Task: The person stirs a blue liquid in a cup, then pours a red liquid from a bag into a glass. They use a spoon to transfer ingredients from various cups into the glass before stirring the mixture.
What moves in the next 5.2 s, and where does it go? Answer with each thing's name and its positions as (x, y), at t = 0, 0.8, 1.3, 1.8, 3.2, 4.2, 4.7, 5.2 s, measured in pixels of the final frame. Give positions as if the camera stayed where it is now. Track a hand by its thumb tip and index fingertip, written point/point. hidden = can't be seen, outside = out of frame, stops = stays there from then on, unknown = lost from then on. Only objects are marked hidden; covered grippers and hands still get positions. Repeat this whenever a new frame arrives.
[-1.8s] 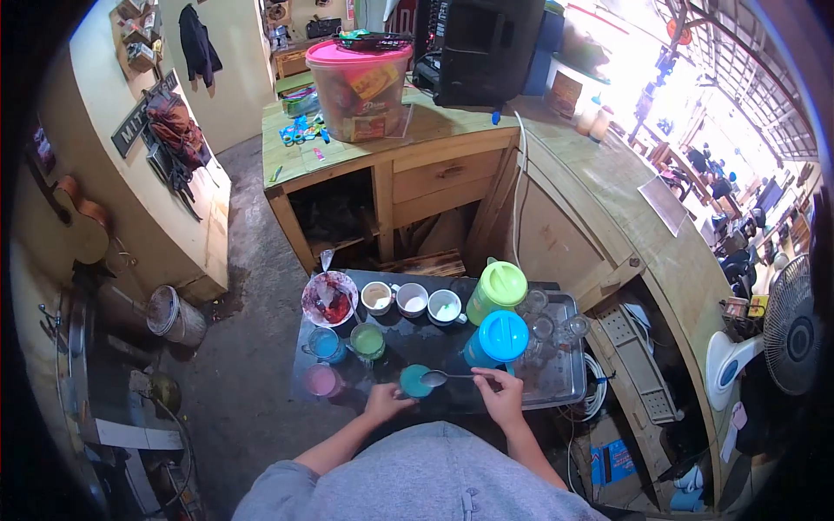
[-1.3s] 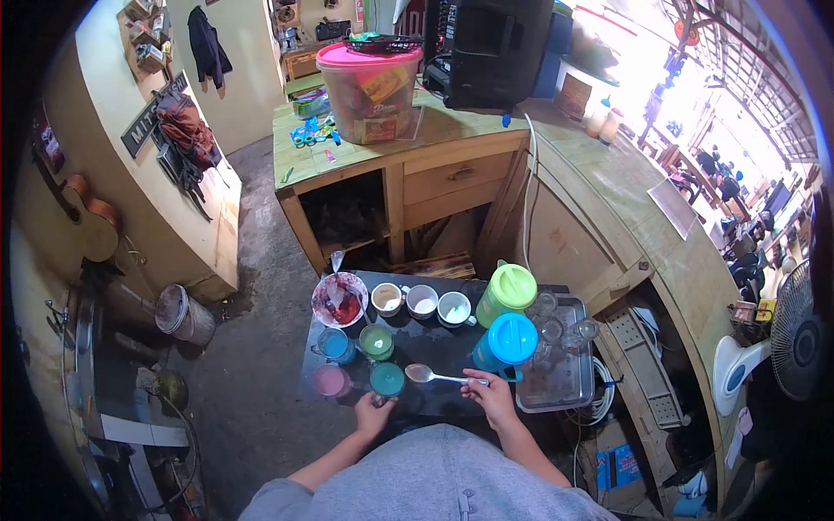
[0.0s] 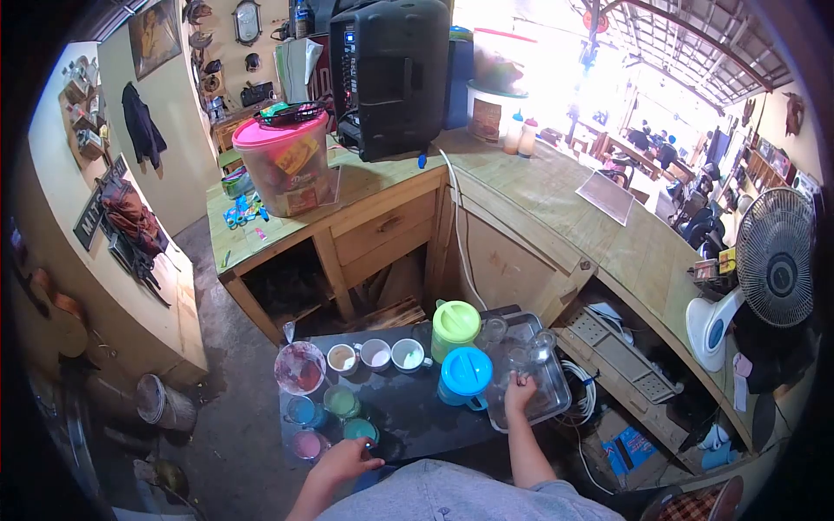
metal spoon: hidden hidden hidden (466, 388) (467, 382) (383, 398) (363, 406) (360, 410)
clear glass mug: (520, 358) (535, 372) (489, 389) (416, 407) (406, 409) stops
small bag of red liquid: (308, 374) (308, 374) (308, 374) (308, 374) hidden (301, 376) (337, 408) (344, 411)
left hand: (383, 463)/(369, 448) (444, 439)/(446, 421) (452, 426)/(452, 385) (394, 402)/(393, 391) (311, 376)/(306, 374) (313, 384)/(307, 366) (345, 415)/(340, 406) (349, 421)/(348, 412)
right hand: (512, 371)/(517, 383) (532, 389)/(542, 408) (519, 387)/(534, 405) (456, 413)/(449, 420) (455, 402)/(450, 415) (395, 413)/(390, 426) (377, 421)/(373, 434) (373, 425)/(370, 437)

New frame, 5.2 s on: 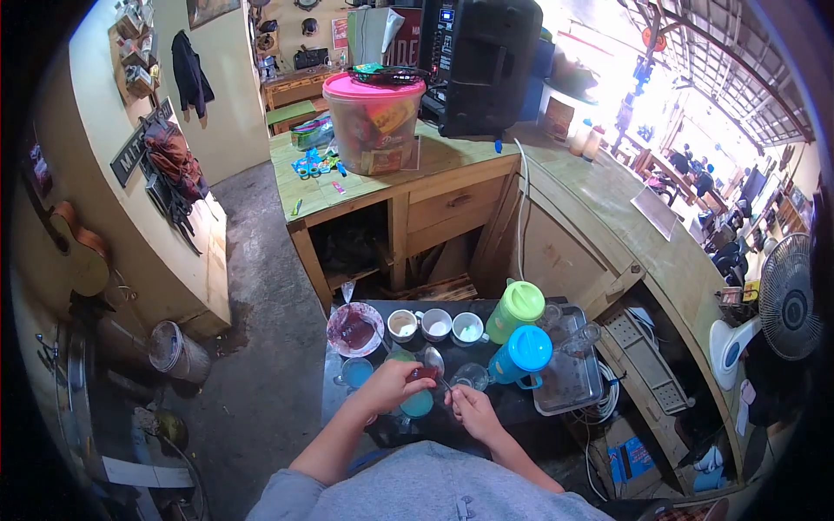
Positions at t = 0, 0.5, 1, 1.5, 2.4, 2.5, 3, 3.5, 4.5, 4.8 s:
metal spoon: (440, 374) (440, 380) (444, 376) (448, 373) (494, 370) (497, 367) (502, 384) (508, 381) (499, 367) (495, 366)
small bag of red liquid: (422, 374) (416, 368) (418, 368) (423, 373) (364, 335) stops
left hand: (432, 384)/(428, 374) (426, 374)/(420, 370) (427, 376)/(425, 370) (431, 384)/(430, 373) (458, 399)/(461, 389) (474, 415)/(467, 402) (481, 401)/(453, 372) (492, 396)/(468, 368) (469, 382)/(456, 341) (466, 381)/(451, 340)
right hand: (454, 389)/(446, 401) (454, 394)/(447, 409) (457, 391)/(451, 406) (460, 386)/(453, 402) (498, 391)/(495, 385) (500, 390)/(499, 382) (510, 402)/(508, 394) (531, 386)/(535, 375) (541, 345)/(534, 342) (527, 341)/(518, 339)

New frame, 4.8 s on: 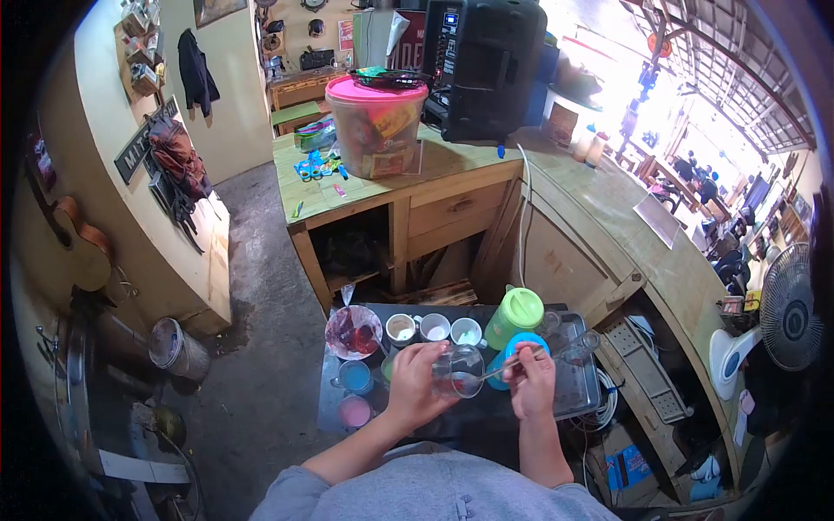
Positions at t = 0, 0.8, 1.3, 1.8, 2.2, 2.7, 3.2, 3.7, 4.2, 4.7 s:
metal spoon: (490, 374) (470, 368) (469, 364) (480, 354) (437, 382) (446, 377) (475, 371) (468, 389) (445, 396) (414, 400)
clear glass mug: (457, 371) (446, 371) (452, 372) (443, 391) (426, 403) (434, 390) (445, 391) (437, 383) (421, 372) (402, 365)
left hand: (460, 388)/(446, 347) (449, 392)/(438, 346) (460, 404)/(439, 350) (438, 429)/(452, 365) (404, 437)/(448, 373) (429, 431)/(442, 364) (442, 424)/(440, 359) (443, 403)/(426, 349) (436, 384)/(406, 342) (437, 374)/(376, 341)
right hand: (522, 349)/(513, 347) (478, 368)/(476, 370) (483, 371)/(482, 363) (485, 362)/(495, 354) (459, 381)/(457, 382) (471, 381)/(465, 381) (495, 387)/(497, 374) (467, 405)/(470, 369) (447, 405)/(445, 373) (459, 412)/(447, 416)

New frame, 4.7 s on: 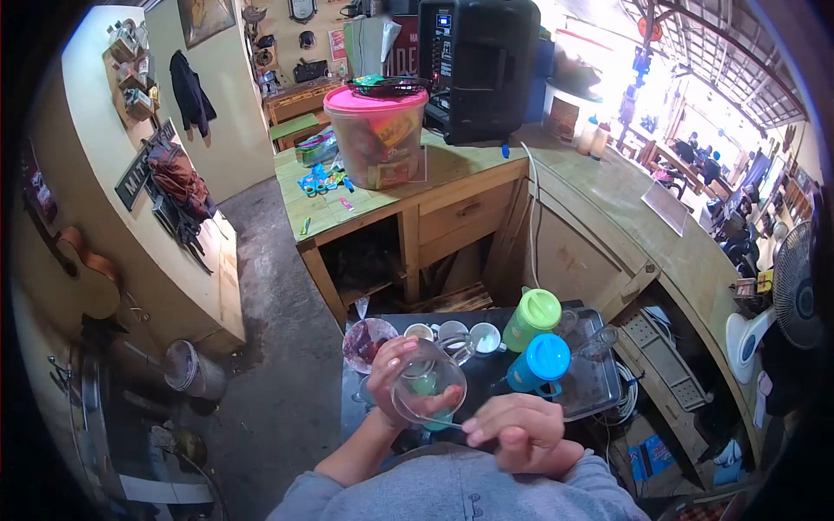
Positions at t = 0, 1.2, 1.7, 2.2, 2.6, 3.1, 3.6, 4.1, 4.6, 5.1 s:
metal spoon: (446, 422) (462, 359) (464, 362) (474, 366) (458, 380) (471, 385) (485, 389) (500, 394) (495, 396) (493, 410)
clear glass mug: (429, 384) (455, 366) (453, 364) (454, 374) (446, 400) (431, 423) (444, 421) (464, 405) (457, 393) (458, 384)
left hand: (463, 388)/(400, 363) (464, 387)/(446, 338) (460, 387)/(442, 334) (465, 411)/(442, 343) (438, 438)/(457, 359) (388, 456)/(453, 392) (421, 462)/(468, 391) (467, 439)/(456, 372) (464, 413)/(445, 363) (462, 394)/(442, 366)
right hand: (492, 431)/(479, 434) (506, 328)/(484, 357) (494, 365)/(485, 369) (495, 364)/(486, 361) (483, 383)/(469, 376) (455, 416)/(445, 411) (482, 413)/(474, 406) (519, 405)/(525, 403) (519, 414)/(515, 395) (508, 425)/(517, 415)

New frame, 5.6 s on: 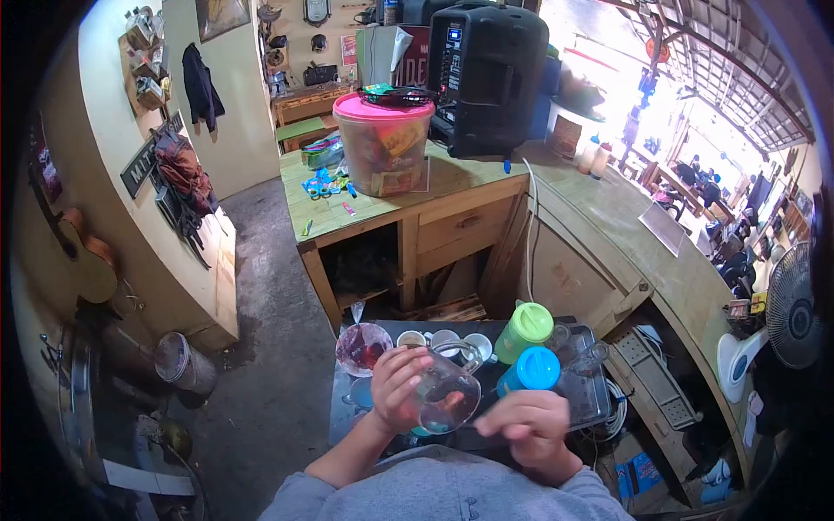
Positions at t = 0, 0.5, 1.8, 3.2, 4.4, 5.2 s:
metal spoon: (465, 422) (439, 425) (441, 378) (458, 393) (474, 372) (468, 405)
clear glass mug: (440, 389) (421, 395) (431, 382) (441, 424) (448, 383) (449, 396)
left hand: (459, 396)/(424, 376) (460, 401)/(392, 388) (449, 418)/(429, 352) (420, 420)/(471, 389) (457, 415)/(435, 363) (453, 405)/(439, 370)
right hand: (492, 434)/(485, 425) (480, 439)/(459, 429) (450, 392)/(455, 387) (461, 365)/(463, 373) (499, 326)/(478, 353) (475, 416)/(484, 410)

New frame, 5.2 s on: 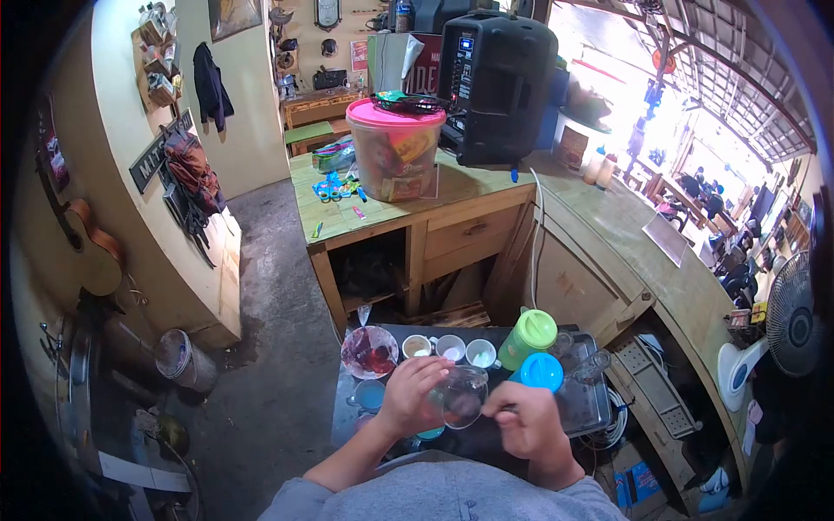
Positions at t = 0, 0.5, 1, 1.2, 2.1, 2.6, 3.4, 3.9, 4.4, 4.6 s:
metal spoon: (477, 404) (504, 388) (528, 373) (556, 371) (588, 358) (573, 364) (596, 375) (551, 375) (529, 382) (529, 382)
clear glass mug: (457, 396) (475, 385) (507, 383) (514, 398) (489, 401) stops
small bag of red liquid: (378, 358) (378, 358) (378, 358) (378, 358) (378, 358) (378, 358) (376, 350) (442, 377) (494, 389) (498, 386)
left hand: (461, 405)/(449, 370) (479, 399)/(470, 358) (510, 411)/(502, 356) (516, 425)/(513, 375) (505, 416)/(482, 388) (489, 408)/(463, 379) (384, 357)/(380, 350) (443, 370)/(444, 362) (499, 399)/(491, 392) (500, 396)/(492, 391)
right hand: (484, 414)/(492, 409) (489, 398)/(491, 395) (541, 384)/(535, 378) (570, 384)/(566, 379) (622, 361)/(617, 359) (609, 364)/(605, 360) (629, 380)/(624, 377) (584, 365)/(575, 370) (563, 378)/(552, 380) (563, 377)/(553, 379)

